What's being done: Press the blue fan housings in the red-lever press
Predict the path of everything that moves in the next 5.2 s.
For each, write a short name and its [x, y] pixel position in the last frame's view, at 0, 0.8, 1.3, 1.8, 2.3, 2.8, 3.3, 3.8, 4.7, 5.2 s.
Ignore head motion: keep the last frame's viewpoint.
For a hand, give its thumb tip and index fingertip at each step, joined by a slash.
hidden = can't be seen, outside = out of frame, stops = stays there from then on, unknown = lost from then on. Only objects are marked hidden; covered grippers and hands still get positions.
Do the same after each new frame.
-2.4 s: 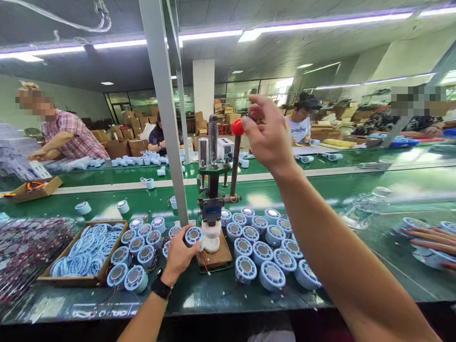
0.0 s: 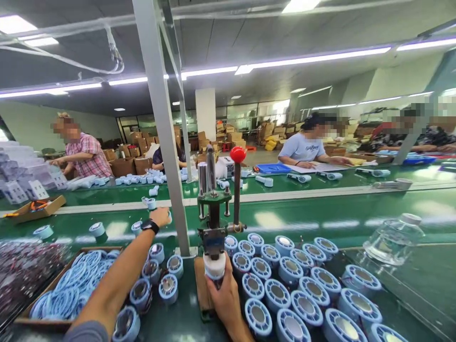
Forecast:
red-knobbed press lever: [237, 181] [237, 181] [237, 181] [237, 181] [237, 181] [237, 181] [237, 181] [237, 181] [240, 182] [247, 187]
blue fan housing: [215, 274] outside hidden hidden hidden hidden hidden hidden hidden hidden
blue fan housing: hidden [178, 304] [180, 307] [180, 307] [198, 336] outside [198, 341] [202, 337] [198, 279] [216, 271]
light blue plastic ring: hidden hidden hidden hidden [136, 321] [178, 335] [197, 335] [201, 332] [197, 277] hidden
right hand: [211, 273]/[224, 252] outside/[278, 331] unknown

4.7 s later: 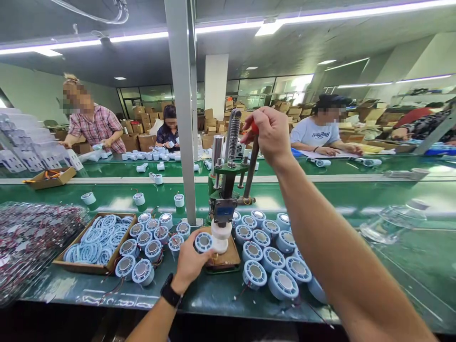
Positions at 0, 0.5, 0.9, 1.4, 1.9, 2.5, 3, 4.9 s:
red-knobbed press lever: [253, 160] [261, 164] [256, 163] [251, 162] [250, 167] [251, 161] [254, 155] [254, 155]
blue fan housing: [204, 244] [219, 239] [221, 240] [219, 242] [219, 242] [219, 242] [222, 239] hidden
blue fan housing: [179, 200] [179, 200] [179, 200] hidden hidden [185, 272] [184, 265] [184, 265]
left hand: [213, 253]/[207, 236] [228, 247]/[219, 223] [225, 249]/[211, 220] [173, 200]/[169, 185] unknown
right hand: [256, 110]/[245, 117] [274, 127]/[260, 133] unknown

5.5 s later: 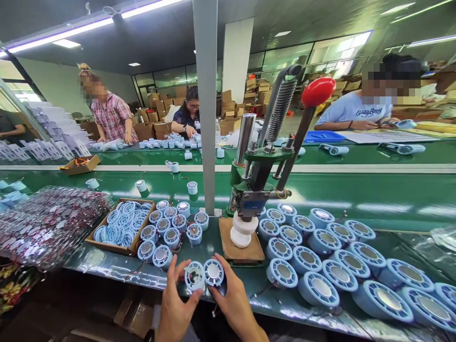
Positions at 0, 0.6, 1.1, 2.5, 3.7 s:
red-knobbed press lever: [301, 133] [301, 133] [301, 133] [346, 211] [294, 145]
blue fan housing: [213, 274] [215, 276] [216, 274] [240, 233] [239, 231]
blue fan housing: [192, 187] [192, 187] [192, 187] [192, 187] [199, 173]
light blue plastic ring: [195, 276] [215, 273] [216, 271] hidden hidden
left hand: [195, 282]/[175, 254] [213, 287]/[206, 252] [217, 284]/[212, 259] [248, 244]/[231, 213] [198, 177]/[193, 175]
right hand: [215, 284]/[213, 257] [221, 289]/[219, 255] [265, 230]/[254, 199] [450, 241]/[416, 228] [315, 73]/[299, 89]

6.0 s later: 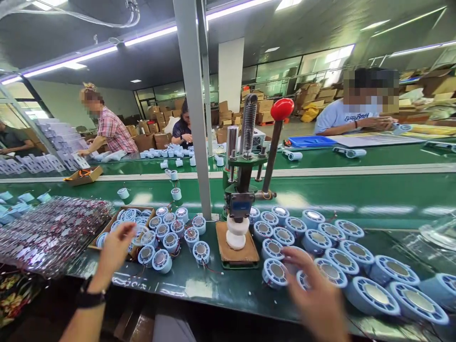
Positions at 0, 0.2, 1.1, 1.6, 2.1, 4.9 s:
blue fan housing: [202, 253] [201, 251] [220, 279] [217, 282] [218, 243] [238, 237]
blue fan housing: [176, 194] [176, 194] [176, 194] [176, 194] [176, 194] [205, 253]
light blue plastic ring: [138, 234] [193, 282] [219, 277] [217, 279] [218, 241] hidden
left hand: [137, 231]/[139, 229] [188, 269]/[195, 269] [218, 291]/[221, 257] [216, 291]/[213, 260] [223, 252]/[220, 233] [215, 262]/[203, 246]
right hand: [257, 266]/[250, 252] [202, 262]/[196, 244] [226, 292]/[221, 264] [225, 293]/[219, 265] [285, 111]/[285, 90] [268, 138]/[284, 107]

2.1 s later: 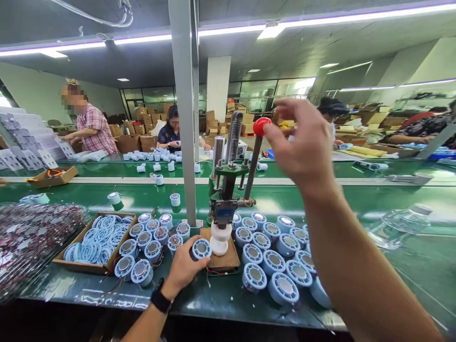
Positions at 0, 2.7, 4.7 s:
blue fan housing: [201, 251] [221, 244] hidden
blue fan housing: [175, 199] [189, 261] [187, 257]
left hand: [205, 260]/[203, 240] [198, 270]/[186, 254] [175, 297]/[177, 274]
right hand: [263, 129]/[264, 112] [249, 151]/[263, 126] [259, 281]/[263, 266]

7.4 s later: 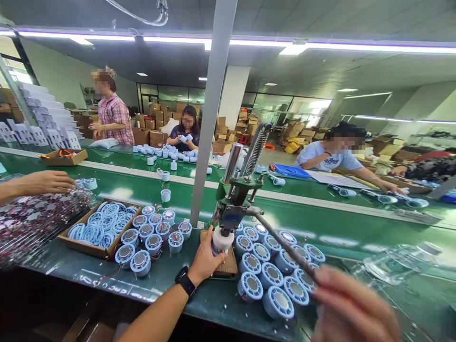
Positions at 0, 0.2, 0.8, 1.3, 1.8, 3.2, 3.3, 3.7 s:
red-knobbed press lever: [289, 249] [282, 182] [272, 169] stops
blue fan housing: [166, 195] [166, 195] [166, 195] [180, 189] [183, 259] [181, 259] [181, 259] [183, 255]
light blue plastic ring: hidden hidden hidden hidden hidden [164, 291] [176, 295] [177, 288]
left hand: [223, 254]/[214, 225] [224, 256]/[213, 225] [177, 187]/[175, 183] [181, 195]/[177, 190] [197, 266]/[187, 243] [162, 284]/[166, 282] [171, 298]/[175, 290] [170, 300]/[176, 286]
right hand: [314, 285]/[313, 280] [299, 150]/[294, 140] [216, 241]/[237, 232] [216, 244]/[237, 233] [215, 250]/[241, 239] unknown

